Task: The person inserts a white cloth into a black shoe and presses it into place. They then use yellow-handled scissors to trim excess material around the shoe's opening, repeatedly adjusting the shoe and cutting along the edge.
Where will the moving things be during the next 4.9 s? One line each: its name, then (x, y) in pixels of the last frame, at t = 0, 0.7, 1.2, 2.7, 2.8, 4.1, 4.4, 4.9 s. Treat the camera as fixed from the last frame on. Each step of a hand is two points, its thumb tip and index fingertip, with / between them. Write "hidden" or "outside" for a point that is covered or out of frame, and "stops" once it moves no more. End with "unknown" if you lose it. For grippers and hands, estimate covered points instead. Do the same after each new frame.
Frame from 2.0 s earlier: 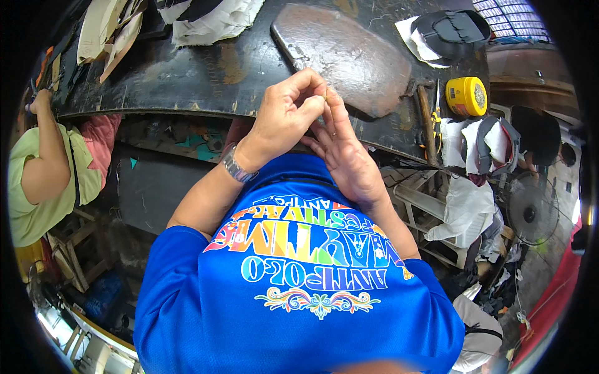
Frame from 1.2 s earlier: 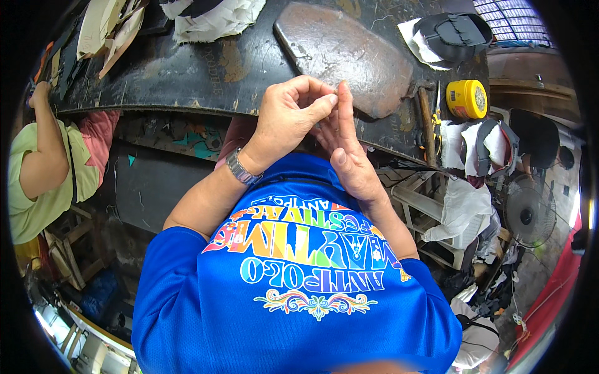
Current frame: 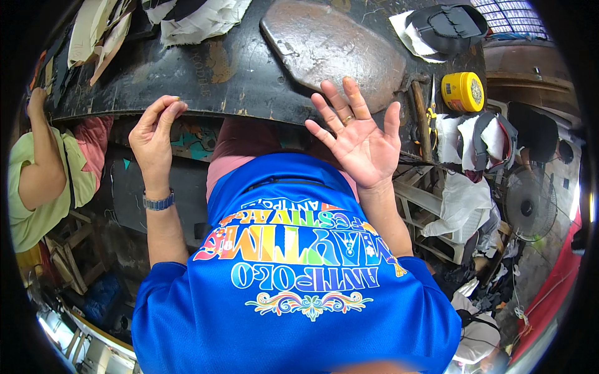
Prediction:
left hand: (175, 107)/(174, 98) (190, 120)/(174, 113) (180, 131)/(179, 117) (274, 106)/(276, 78) (272, 112)/(276, 78) (245, 99)/(247, 89) (249, 141)/(252, 135) (295, 125)/(296, 119)
right hand: (399, 103)/(344, 79) (368, 108)/(315, 94) (361, 108)/(308, 97) (283, 167)/(284, 110) (312, 137)/(282, 110) (269, 98)/(244, 103) (257, 134)/(248, 144) (311, 163)/(304, 172)

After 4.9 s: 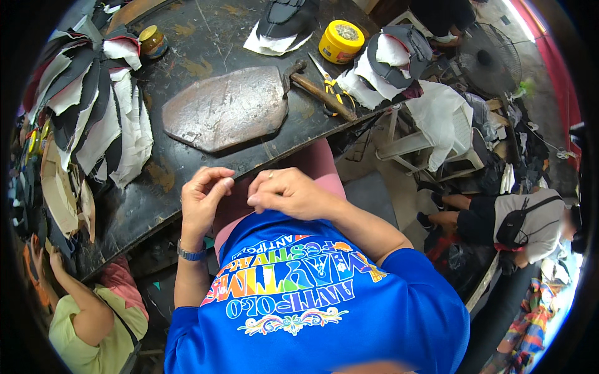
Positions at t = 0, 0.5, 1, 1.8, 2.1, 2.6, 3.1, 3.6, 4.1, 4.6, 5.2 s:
black shoe upper: (286, 16) (286, 16) (286, 16) (280, 6) (230, 42) (215, 114) (215, 114) (223, 114) (227, 114) (234, 121) (237, 124)
yellow-handled scissors: (330, 85) (330, 85) (330, 85) (330, 85) (330, 85) (330, 85) (323, 81) (328, 87) (329, 89) (316, 95) (280, 123)
white lining cloth: (271, 44) (271, 44) (271, 44) (265, 51) (298, 46) (230, 63) (230, 63) (236, 64) (242, 64) (247, 61) (257, 67)
left hand: (232, 181)/(231, 176) (183, 168)/(184, 160) (199, 169)/(192, 184) (189, 171)/(188, 166) (190, 169)/(172, 160) (161, 171)/(164, 162) (206, 155)/(200, 142) (216, 141)/(207, 117) (219, 124)/(213, 99) (244, 112)/(238, 91) (188, 108)/(193, 113)
right hand: (253, 199)/(259, 207) (268, 127)/(261, 95) (281, 17)/(286, 3) outside (235, 12)/(227, 14) (315, 83)/(310, 73) (332, 100)/(330, 83) (338, 100)/(336, 83) (339, 102)/(337, 86) (327, 109)/(320, 84) (303, 139)/(290, 116)

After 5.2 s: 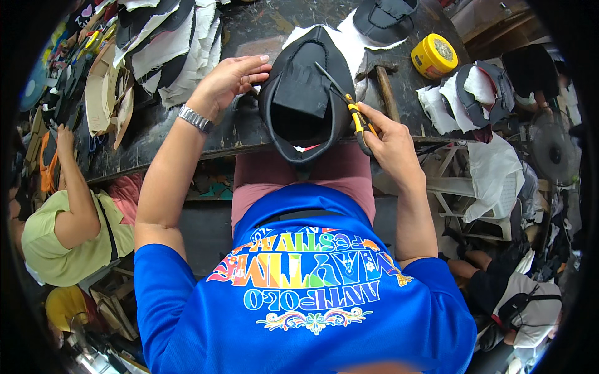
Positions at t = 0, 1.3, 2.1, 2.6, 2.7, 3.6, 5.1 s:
black shoe upper: (307, 92) (307, 109) (296, 120) (289, 127) (289, 128) (288, 126) (264, 143)
yellow-handled scissors: (352, 107) (355, 127) (390, 112) (324, 105) (324, 105) (346, 112) (321, 156)
white lining cloth: (346, 47) (336, 55) (314, 50) (302, 54) (301, 55) (306, 50) (285, 51)
left hand: (265, 56)/(268, 63) (279, 68)/(290, 66) (275, 93)/(255, 84) (247, 72)/(263, 75) (251, 81)/(267, 85) (261, 95)/(257, 79) (225, 109)/(231, 96)
right hand: (368, 133)/(363, 105) (372, 158)/(362, 128) (396, 136)/(398, 111) (354, 125)/(338, 98) (354, 126)/(337, 99) (355, 134)/(360, 116) (332, 174)/(328, 172)

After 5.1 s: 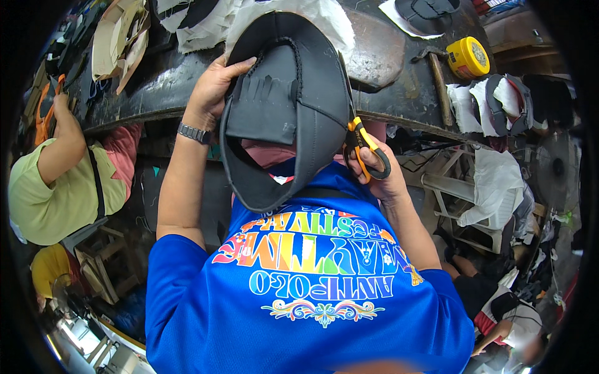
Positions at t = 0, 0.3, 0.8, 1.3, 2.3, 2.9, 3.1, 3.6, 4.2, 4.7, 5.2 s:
black shoe upper: (284, 105) (275, 110) (270, 112) (265, 120) (262, 131) (260, 130) (265, 123) (295, 88) (282, 87) (281, 73) (299, 76)
yellow-handled scissors: (355, 125) (349, 130) (344, 119) (350, 126) (356, 129) (359, 133) (360, 132) (383, 116) (384, 126) (378, 117) (382, 124)
white lining cloth: (323, 16) (327, 26) (324, 29) (322, 40) (338, 59) (327, 53) (334, 51) (375, 45) (377, 63) (374, 70) (374, 75)
left hand: (251, 61)/(257, 50) (252, 64)/(255, 52) (250, 65)/(256, 53) (257, 66)/(265, 57) (271, 78)/(276, 72) (271, 79)/(280, 70) (282, 73)/(291, 64) (328, 52)/(331, 49) (319, 53)/(320, 51) (319, 51)/(311, 45) (343, 52)/(354, 32)
right hand: (357, 148)/(351, 145) (358, 151)/(347, 155) (368, 138)/(342, 150) (367, 143)/(350, 156) (378, 145)/(357, 156) (383, 156)/(358, 159) (393, 154)/(353, 152) (403, 139)/(370, 141) (396, 144)/(381, 152) (392, 134)/(375, 146) (399, 140)/(378, 153)

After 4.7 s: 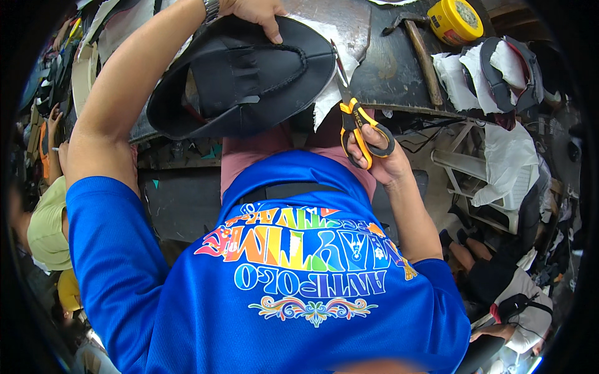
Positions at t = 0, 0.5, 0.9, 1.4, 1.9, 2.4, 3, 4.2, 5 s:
black shoe upper: (243, 77) (258, 77) (237, 72) (236, 59) (234, 57) (232, 56) (233, 54) (228, 61) (225, 61)
yellow-handled scissors: (350, 106) (354, 114) (350, 114) (355, 115) (351, 116) (343, 112) (346, 123) (339, 115) (341, 118)
white lining cloth: (344, 51) (341, 59) (337, 64) (336, 61) (335, 60) (336, 55) (343, 65) (336, 63) (335, 66)
left hand: (276, 46)/(272, 38) (300, 40)/(309, 16) (286, 106)/(329, 57) (287, 96)/(321, 54) (299, 82)/(321, 52) (312, 83)/(321, 48) (312, 74)/(321, 49) (304, 87)/(311, 63) (301, 90)/(309, 68)
right hand: (367, 123)/(352, 138) (376, 131)/(354, 147) (372, 132)/(349, 145) (384, 128)/(353, 150) (379, 131)/(343, 150) (366, 128)/(339, 143) (360, 141)/(344, 152) (355, 134)/(334, 145) (356, 133)/(347, 151)

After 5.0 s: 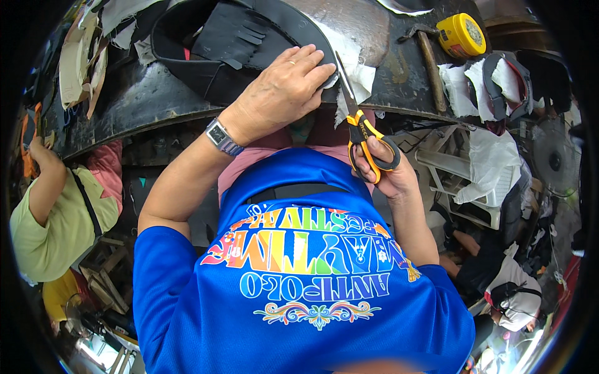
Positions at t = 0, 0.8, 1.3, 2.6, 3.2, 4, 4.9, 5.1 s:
black shoe upper: (241, 49) (243, 50) (242, 49) (239, 59) (238, 63) (232, 71) (231, 74) (232, 81)
yellow-handled scissors: (356, 118) (351, 110) (351, 118) (341, 103) (337, 103) (326, 96) (356, 83) (396, 72)
white lining cloth: (356, 67) (354, 72) (355, 77) (352, 81) (351, 86) (349, 93) (335, 73) (335, 73)
left hand: (318, 87)/(330, 66) (318, 93)/(330, 70) (318, 92)/(329, 70) (306, 110)/(325, 88) (296, 118)/(318, 99) (280, 133)/(303, 115) (259, 133)/(282, 115) (156, 92)/(187, 65)
right hand: (371, 133)/(359, 151) (354, 129)/(351, 137) (367, 135)/(353, 149) (360, 117)/(343, 136) (357, 116)/(342, 132) (345, 107)/(333, 124) (366, 100)/(356, 115) (390, 93)/(388, 100)

